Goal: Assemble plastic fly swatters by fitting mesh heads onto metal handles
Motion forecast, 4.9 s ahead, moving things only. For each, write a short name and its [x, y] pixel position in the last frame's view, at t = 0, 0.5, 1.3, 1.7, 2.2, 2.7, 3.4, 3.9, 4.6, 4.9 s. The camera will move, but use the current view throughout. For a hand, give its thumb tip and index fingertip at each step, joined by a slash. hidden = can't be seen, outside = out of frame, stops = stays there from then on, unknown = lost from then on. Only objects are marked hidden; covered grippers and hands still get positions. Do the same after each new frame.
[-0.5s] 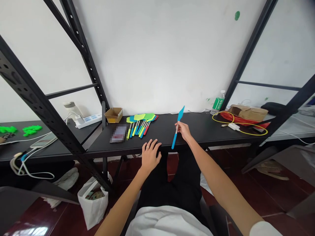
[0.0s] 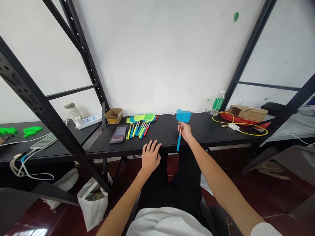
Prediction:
blue fly swatter with metal handle: [181, 127] [188, 128] [183, 132] [174, 146] [174, 143] [162, 140] [173, 149] stops
left hand: [158, 153]/[162, 144] [157, 153]/[162, 144] [162, 150]/[164, 146] [175, 149]/[175, 149] [173, 147]/[175, 149] [161, 143]/[162, 141] [168, 150]/[170, 152] [171, 153]/[168, 160] [170, 153]/[168, 163] [170, 153]/[168, 159]
right hand: [181, 120]/[180, 123] [188, 120]/[187, 123] [182, 125]/[183, 124] [174, 138]/[172, 140] [175, 138]/[172, 143] [183, 136]/[181, 142] [173, 141]/[180, 156] [173, 143]/[179, 158] stops

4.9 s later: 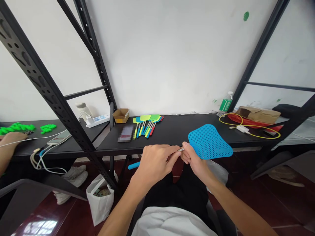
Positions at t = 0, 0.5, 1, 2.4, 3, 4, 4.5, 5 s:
blue fly swatter with metal handle: [182, 149] [169, 143] [169, 145] [169, 150] [171, 149] [183, 152] [188, 152] [190, 152]
left hand: [178, 151]/[176, 158] [166, 146]/[168, 145] [168, 148]/[168, 147] [167, 152]/[167, 154] [169, 151]/[168, 154] [183, 151]/[180, 154] [184, 155]/[183, 153] [185, 154]/[183, 165]
right hand: [183, 143]/[189, 158] [202, 131]/[198, 134] [201, 137]/[196, 132] [210, 141]/[202, 138] [210, 144]/[201, 138] [182, 141]/[187, 159] [183, 143]/[189, 160] [184, 145]/[194, 164]

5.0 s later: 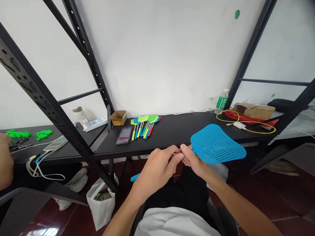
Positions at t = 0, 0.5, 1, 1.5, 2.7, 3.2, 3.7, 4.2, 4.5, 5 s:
blue fly swatter with metal handle: [187, 151] [188, 152] [188, 152] [189, 148] [195, 145] [197, 141] [199, 140] [193, 134] [186, 130] [185, 134]
left hand: [182, 154]/[180, 165] [182, 156]/[181, 158] [179, 156]/[178, 163] [176, 154]/[174, 150] [167, 150]/[165, 151] [161, 148]/[158, 144] [155, 146]/[153, 140] [147, 136]/[144, 148] [151, 136]/[151, 137] [151, 138]/[150, 136]
right hand: [181, 145]/[191, 163] [183, 142]/[192, 163] [182, 144]/[192, 163] [187, 137]/[193, 159] [197, 133]/[202, 155] [202, 130]/[207, 152] [204, 128]/[210, 150] [197, 125]/[202, 143] [192, 125]/[191, 136] [188, 127]/[188, 137]

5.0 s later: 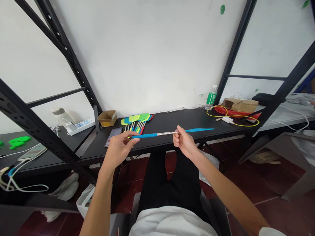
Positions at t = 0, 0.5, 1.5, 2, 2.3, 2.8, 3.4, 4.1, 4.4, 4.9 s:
left hand: [139, 139]/[138, 137] [138, 139]/[137, 135] [131, 135]/[129, 150] [132, 135]/[129, 150] [134, 135]/[135, 142] [131, 134]/[130, 150] [132, 133]/[130, 148] [138, 138]/[136, 136] [136, 137]/[136, 143] [141, 140]/[138, 138]

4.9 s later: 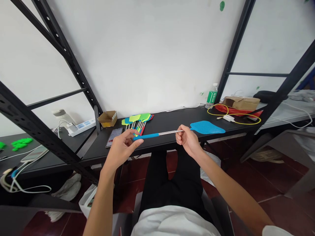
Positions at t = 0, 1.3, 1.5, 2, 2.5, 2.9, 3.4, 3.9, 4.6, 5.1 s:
left hand: [141, 140]/[139, 138] [141, 138]/[139, 138] [135, 134]/[133, 149] [144, 140]/[140, 148] [147, 141]/[145, 139] [142, 137]/[142, 141] [145, 138]/[144, 138] [145, 138]/[143, 137] [141, 136]/[139, 148] [142, 138]/[140, 147]
right hand: [180, 125]/[181, 134] [182, 124]/[183, 132] [181, 124]/[182, 134] [185, 123]/[186, 132] [187, 121]/[188, 131] [186, 121]/[187, 131] [188, 120]/[189, 130] [187, 120]/[188, 130] stops

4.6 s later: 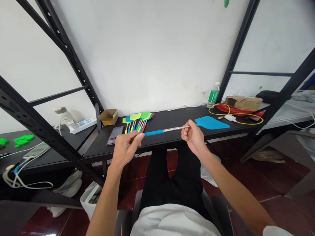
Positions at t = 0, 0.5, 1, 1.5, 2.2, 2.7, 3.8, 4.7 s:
blue fly swatter with metal handle: [184, 127] [183, 128] [182, 127] [183, 128] [173, 116] [166, 114] stops
left hand: [142, 134]/[140, 146] [143, 136]/[141, 145] [142, 135]/[141, 144] [144, 137]/[142, 135] [161, 122]/[161, 124] [163, 115]/[161, 118] stops
right hand: [189, 119]/[188, 130] [188, 119]/[187, 130] [188, 119]/[188, 129] [189, 120]/[188, 127] [167, 112]/[166, 118] [162, 111]/[166, 117] [163, 113]/[168, 119] [163, 113]/[166, 120]

